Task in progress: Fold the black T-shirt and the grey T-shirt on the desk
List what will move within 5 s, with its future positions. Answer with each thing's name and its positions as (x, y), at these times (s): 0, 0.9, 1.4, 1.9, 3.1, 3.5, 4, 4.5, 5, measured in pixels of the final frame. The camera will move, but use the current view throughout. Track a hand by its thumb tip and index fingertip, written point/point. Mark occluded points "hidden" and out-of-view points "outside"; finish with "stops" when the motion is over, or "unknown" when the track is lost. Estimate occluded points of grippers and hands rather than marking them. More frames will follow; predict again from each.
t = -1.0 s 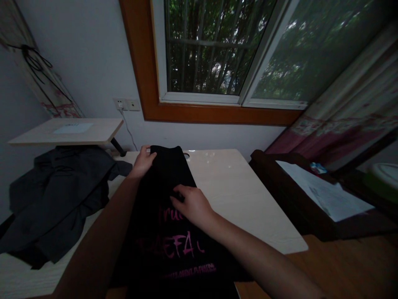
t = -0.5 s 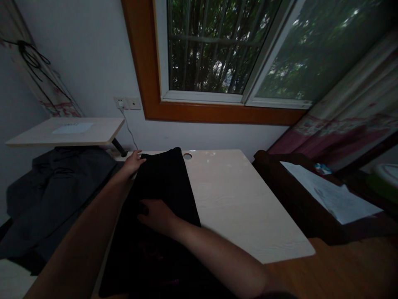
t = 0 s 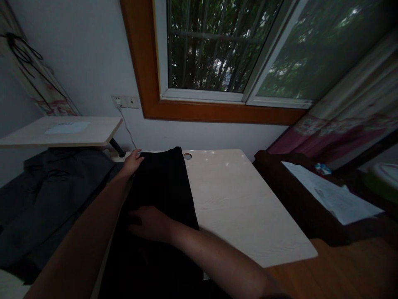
black T-shirt with pink print: (159, 223) (158, 225) (168, 237) (168, 235) (168, 230) (166, 229) (168, 229) stops
left hand: (144, 157)/(141, 150) (137, 196)/(133, 182) (147, 212)/(146, 198) (151, 195)/(151, 177) (146, 200)/(143, 183) (145, 199)/(141, 185) (142, 198)/(145, 183) (145, 197)/(146, 185) (148, 199)/(147, 185)
right hand: (130, 227)/(126, 218) (185, 207)/(182, 195) (203, 237)/(196, 231) (188, 181)/(184, 178) (162, 164)/(163, 161) (159, 166)/(159, 156) (184, 171)/(181, 166) (196, 182)/(196, 172) (199, 190)/(192, 188)

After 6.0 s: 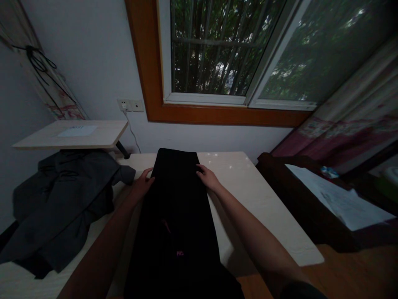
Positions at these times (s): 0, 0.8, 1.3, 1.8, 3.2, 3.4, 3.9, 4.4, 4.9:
black T-shirt with pink print: (177, 218) (180, 218) (181, 214) (181, 214) (185, 217) stops
left hand: (155, 178)/(153, 169) (157, 174)/(161, 173) (160, 168)/(163, 167) unknown
right hand: (198, 173)/(196, 165) (201, 181)/(197, 176) (200, 177)/(197, 171) (204, 181)/(200, 180) (217, 214)/(216, 211) (217, 220)/(217, 219) (217, 221)/(217, 220) (218, 221)/(216, 219) (213, 210)/(211, 195)

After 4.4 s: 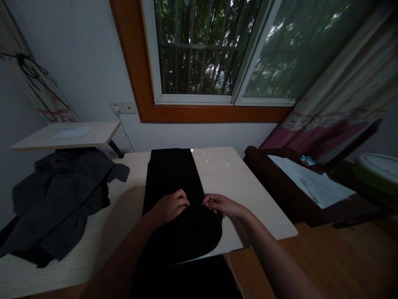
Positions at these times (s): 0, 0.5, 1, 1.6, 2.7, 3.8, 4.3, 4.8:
black T-shirt with pink print: (178, 206) (176, 205) (176, 207) (176, 206) (176, 206) (176, 206) (175, 205) (173, 195)
left hand: (184, 208)/(192, 206) (150, 227)/(154, 225) (146, 234)/(143, 238) (145, 243)/(154, 234) (151, 220)/(156, 213) (150, 182)/(152, 175) (151, 180)/(154, 173) (150, 172)/(152, 165)
right hand: (205, 205)/(204, 205) (200, 197)/(200, 185) (204, 199)/(200, 188) (207, 202)/(201, 191) (205, 209)/(207, 207) (203, 189)/(199, 182) (200, 187)/(196, 179) (196, 177)/(192, 169)

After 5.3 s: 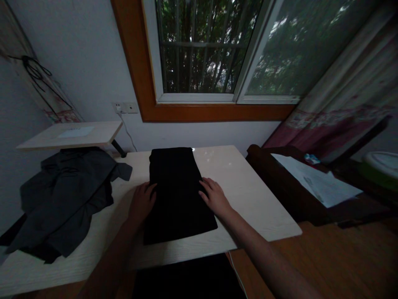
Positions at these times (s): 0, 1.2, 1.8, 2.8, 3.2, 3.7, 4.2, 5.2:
left hand: (154, 192)/(156, 184) (150, 213)/(153, 206) (149, 230)/(151, 219) (144, 233)/(150, 235) (145, 242)/(150, 243) (150, 247)/(148, 256) (163, 191)/(164, 182) (144, 201)/(152, 191)
right hand: (201, 192)/(199, 182) (204, 210)/(203, 195) (207, 210)/(202, 201) (210, 212)/(206, 208) (213, 218)/(212, 217) (216, 221)/(215, 218) (190, 187)/(188, 180) (211, 192)/(205, 183)

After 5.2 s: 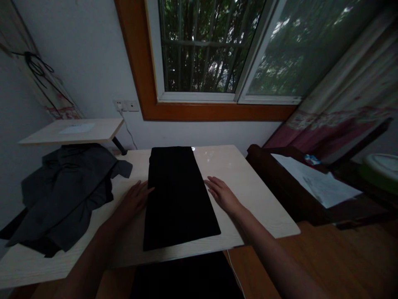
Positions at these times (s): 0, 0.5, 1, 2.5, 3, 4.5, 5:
black T-shirt with pink print: (177, 197) (176, 196) (177, 194) (174, 185) (179, 198) (179, 198) (177, 215)
left hand: (144, 199)/(152, 188) (145, 206)/(159, 198) (144, 210)/(157, 205) (150, 200)/(142, 183) (150, 221)/(148, 195) (154, 192)/(151, 184) (148, 209)/(145, 202)
right hand: (211, 190)/(205, 181) (205, 208)/(198, 192) (206, 209)/(200, 209) (203, 205)/(198, 187) (210, 222)/(204, 223) (205, 190)/(205, 181) (205, 203)/(205, 197)

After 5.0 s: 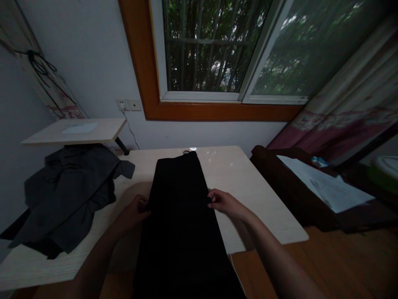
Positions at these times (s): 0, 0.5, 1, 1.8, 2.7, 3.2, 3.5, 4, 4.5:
black T-shirt with pink print: (180, 218) (180, 217) (180, 203) (179, 206) (179, 208) (180, 203) (178, 198) (179, 193) (179, 192)
left hand: (150, 211)/(147, 204) (152, 211)/(146, 210) (156, 172)/(151, 168) (156, 193)/(150, 180) (156, 189)/(150, 178) (151, 171)/(146, 160) (156, 166)/(150, 160) (155, 160)/(148, 156) (152, 159)/(146, 153)
right hand: (209, 206)/(209, 199) (211, 204)/(215, 202) (207, 169)/(209, 168) (207, 208)/(199, 192) (206, 197)/(200, 189) (207, 170)/(202, 164) (196, 166)/(194, 161) (197, 160)/(195, 154) (195, 159)/(195, 151)

